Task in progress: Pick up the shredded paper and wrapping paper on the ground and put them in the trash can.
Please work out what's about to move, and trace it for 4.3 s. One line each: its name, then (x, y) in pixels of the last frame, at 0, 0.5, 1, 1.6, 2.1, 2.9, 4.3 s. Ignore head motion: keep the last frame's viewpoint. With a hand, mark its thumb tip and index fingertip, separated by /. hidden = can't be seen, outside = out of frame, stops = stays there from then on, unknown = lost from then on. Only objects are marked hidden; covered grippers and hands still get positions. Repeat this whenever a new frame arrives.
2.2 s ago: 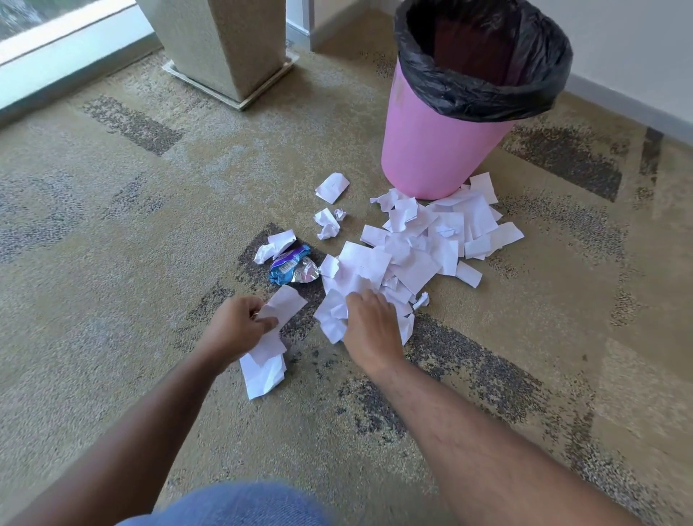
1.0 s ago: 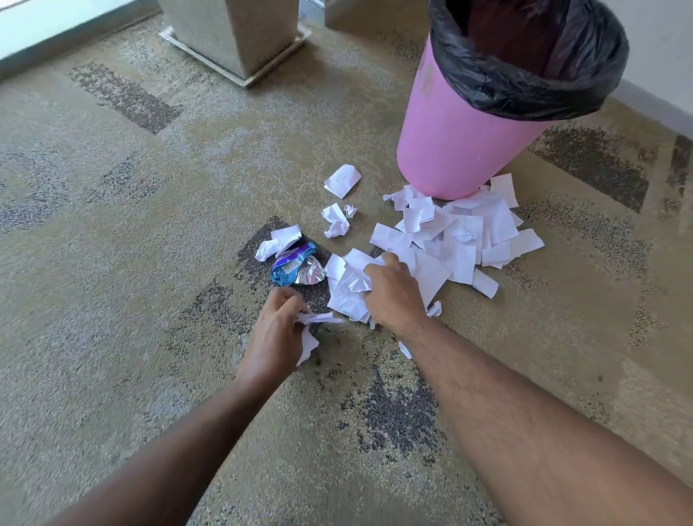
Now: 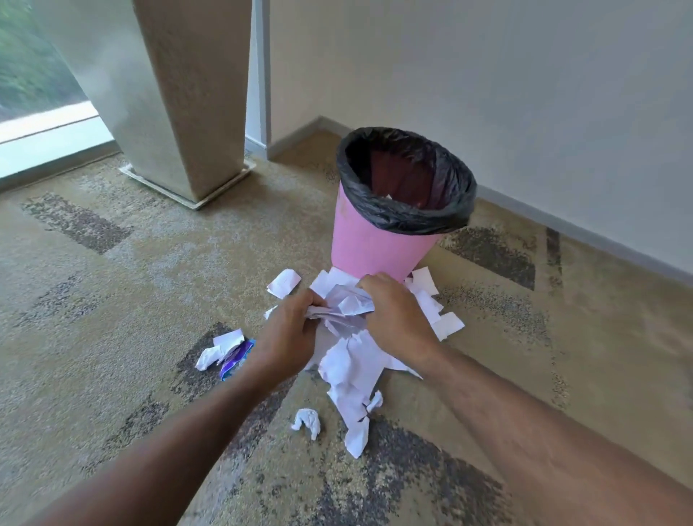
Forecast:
blue foil wrapper: (236, 358) (236, 358) (236, 358) (236, 358) (236, 358) (283, 378) (384, 154)
bunch of white paper scraps: (342, 304) (431, 140) (429, 175) (371, 328) (371, 328) (371, 328) (437, 171)
left hand: (315, 313)/(323, 313) (377, 170)/(405, 154) (400, 183)/(413, 151) (298, 256)/(302, 234) (284, 388)/(249, 322) (267, 384)/(282, 368) (378, 162)/(376, 160)
right hand: (369, 314)/(367, 305) (445, 171)/(442, 157) (432, 195)/(438, 165) (392, 241)/(387, 228) (302, 439)/(344, 356) (341, 405)/(330, 370) (463, 194)/(446, 165)

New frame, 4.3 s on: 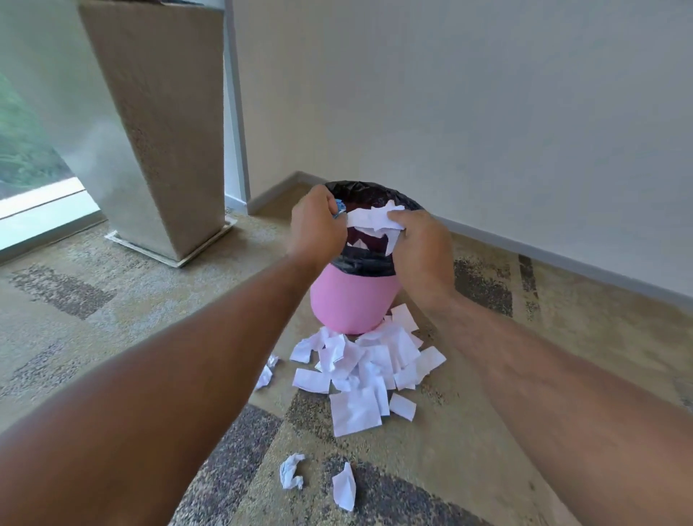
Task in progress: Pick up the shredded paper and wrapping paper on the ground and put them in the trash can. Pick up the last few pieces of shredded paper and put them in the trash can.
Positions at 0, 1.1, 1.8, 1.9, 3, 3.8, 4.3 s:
blue foil wrapper: (339, 207) (352, 244) stops
bunch of white paper scraps: (377, 222) (362, 361) (362, 361) (360, 363) (360, 288) (372, 344) (372, 344)
left hand: (335, 215)/(332, 213) (320, 307)/(322, 295) (345, 417)/(327, 371) (343, 416)/(329, 372) (335, 307)/(332, 289) (355, 232)/(348, 202) (285, 332)/(273, 313)
right hand: (413, 237)/(395, 213) (378, 297)/(380, 286) (350, 418)/(369, 374) (351, 416)/(363, 381) (376, 313)/(370, 300) (400, 248)/(391, 224) (339, 368)/(332, 338)

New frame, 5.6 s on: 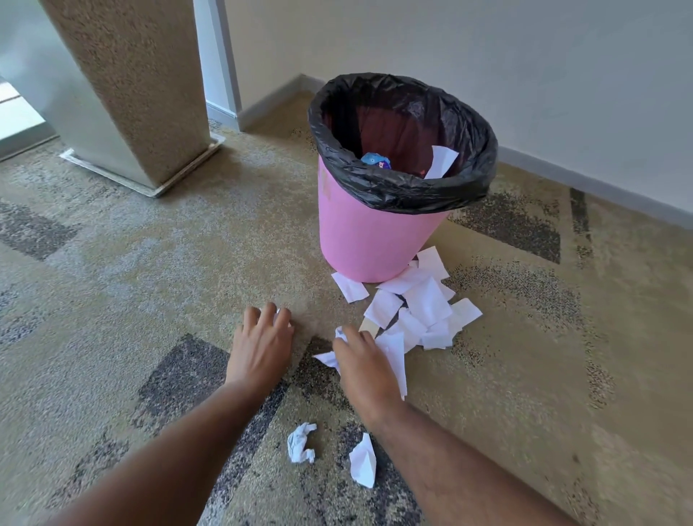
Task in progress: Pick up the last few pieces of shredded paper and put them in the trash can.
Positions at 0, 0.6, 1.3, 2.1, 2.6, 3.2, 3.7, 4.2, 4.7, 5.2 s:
bunch of white paper scraps: (374, 347) (364, 323) (449, 145) (412, 325) (412, 325) (386, 364) (378, 394) (386, 400) (391, 363) (450, 129)
creased white paper scrap: (363, 461) (363, 461) (363, 461) (363, 461) (363, 461) (363, 461) (363, 461) (363, 461) (363, 457) (393, 142)
left hand: (288, 326)/(281, 321) (317, 312)/(325, 300) (412, 113)/(403, 125) (329, 218)/(336, 201) (291, 356)/(277, 314) (311, 381)/(326, 383) (301, 468)/(332, 418) (360, 434)/(372, 427) (367, 448)/(380, 423) (372, 132)/(373, 140)
right hand: (356, 370)/(340, 355) (368, 332)/(361, 318) (468, 133)/(466, 114) (431, 150)/(435, 122) (382, 341)/(379, 306) (378, 399)/(370, 361) (406, 411)/(388, 406) (404, 416)/(393, 385) (410, 380)/(391, 345) (465, 171)/(459, 109)

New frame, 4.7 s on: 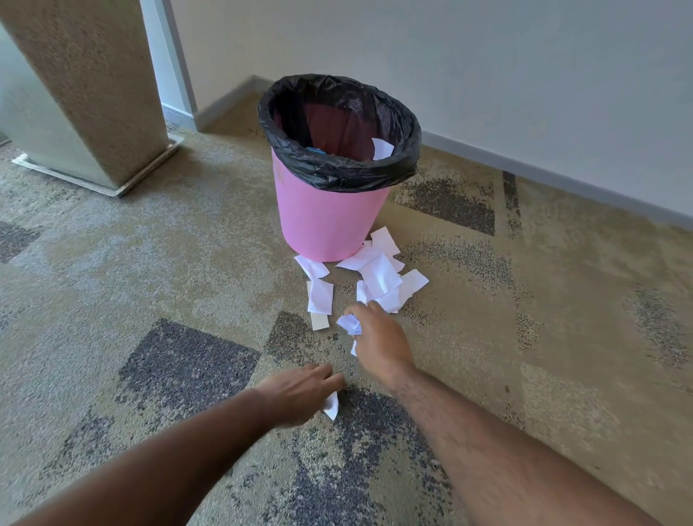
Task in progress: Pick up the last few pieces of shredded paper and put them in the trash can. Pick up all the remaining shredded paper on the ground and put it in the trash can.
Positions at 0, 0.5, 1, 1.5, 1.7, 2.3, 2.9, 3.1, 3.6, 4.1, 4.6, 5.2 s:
bunch of white paper scraps: (350, 325) (370, 119) (357, 113) (383, 266) (383, 266) (383, 266) (375, 273) (368, 282) (371, 292) (401, 143) (365, 103) (396, 268)
creased white paper scrap: (330, 406) (326, 130) hidden hidden hidden hidden hidden hidden hidden hidden hidden hidden
left hand: (333, 397)/(343, 376) (309, 123)/(311, 129) (337, 120)/(329, 80) (301, 226)/(286, 206) (325, 301)/(314, 267) (325, 320)/(331, 266) (313, 292)/(330, 279) (316, 291)/(329, 284) (330, 278)/(355, 273) (339, 139)/(360, 110) (349, 135)/(319, 90) (336, 263)/(332, 252)
right hand: (365, 335)/(348, 308) (386, 152)/(374, 103) (367, 129)/(365, 89) (402, 180)/(402, 149) (409, 236)/(409, 209) (385, 304)/(358, 255) (377, 288)/(372, 284) (372, 296)/(372, 296) (385, 301)/(375, 297) (420, 174)/(407, 148) (370, 135)/(368, 104) (422, 192)/(424, 175)

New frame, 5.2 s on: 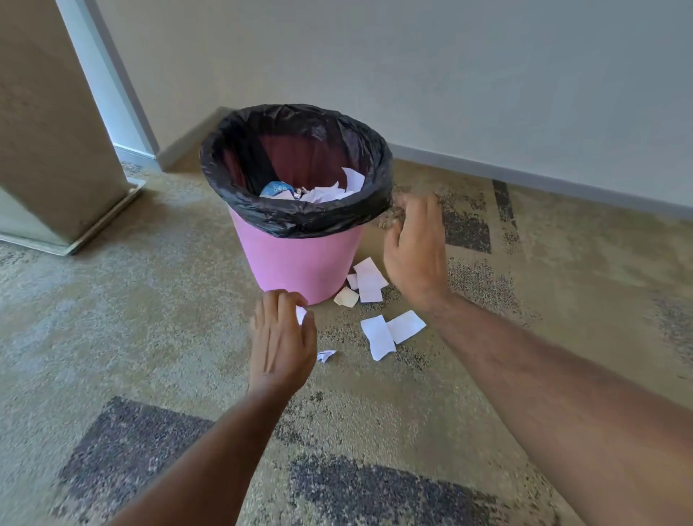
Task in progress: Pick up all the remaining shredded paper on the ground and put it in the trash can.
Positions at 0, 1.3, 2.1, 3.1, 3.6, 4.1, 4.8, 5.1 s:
bunch of white paper scraps: (379, 314) (357, 290) (377, 328) (337, 338) (334, 345) (362, 266) (304, 152) (300, 195)
left hand: (309, 315)/(303, 302) (302, 332)/(303, 317) (282, 375)/(296, 351) (294, 385)/(317, 368) (284, 375)/(309, 364) (327, 294)/(342, 292) (286, 163)/(289, 172) (221, 151)/(236, 127)
right hand: (399, 224)/(400, 206) (366, 311)/(356, 298) (355, 346)/(382, 321) (357, 347)/(350, 354) (352, 350)/(344, 351) (362, 280)/(358, 272) (331, 161)/(328, 137) (354, 159)/(364, 137)

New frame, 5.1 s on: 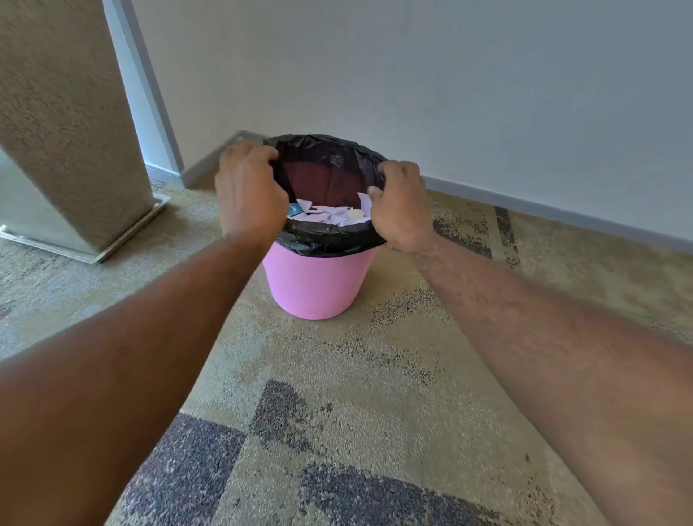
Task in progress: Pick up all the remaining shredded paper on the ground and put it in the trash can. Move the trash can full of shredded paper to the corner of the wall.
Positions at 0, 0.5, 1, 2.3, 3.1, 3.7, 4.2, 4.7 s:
pink trash can with black liner: (321, 226) (321, 226) (321, 226) (321, 226) (321, 226) (273, 92) (274, 91) (274, 29)
left hand: (257, 177)/(271, 156) (247, 221)/(243, 202) (198, 220)/(201, 241) outside (238, 37)/(232, 35) (226, 81)/(226, 81) (228, 96)/(226, 94) (238, 26)/(226, 16)
right hand: (373, 187)/(382, 168) (404, 232)/(398, 228) (545, 278)/(505, 238) outside (364, 43)/(352, 44) (328, 85)/(318, 81) (324, 93)/(315, 92) (310, 29)/(307, 32)

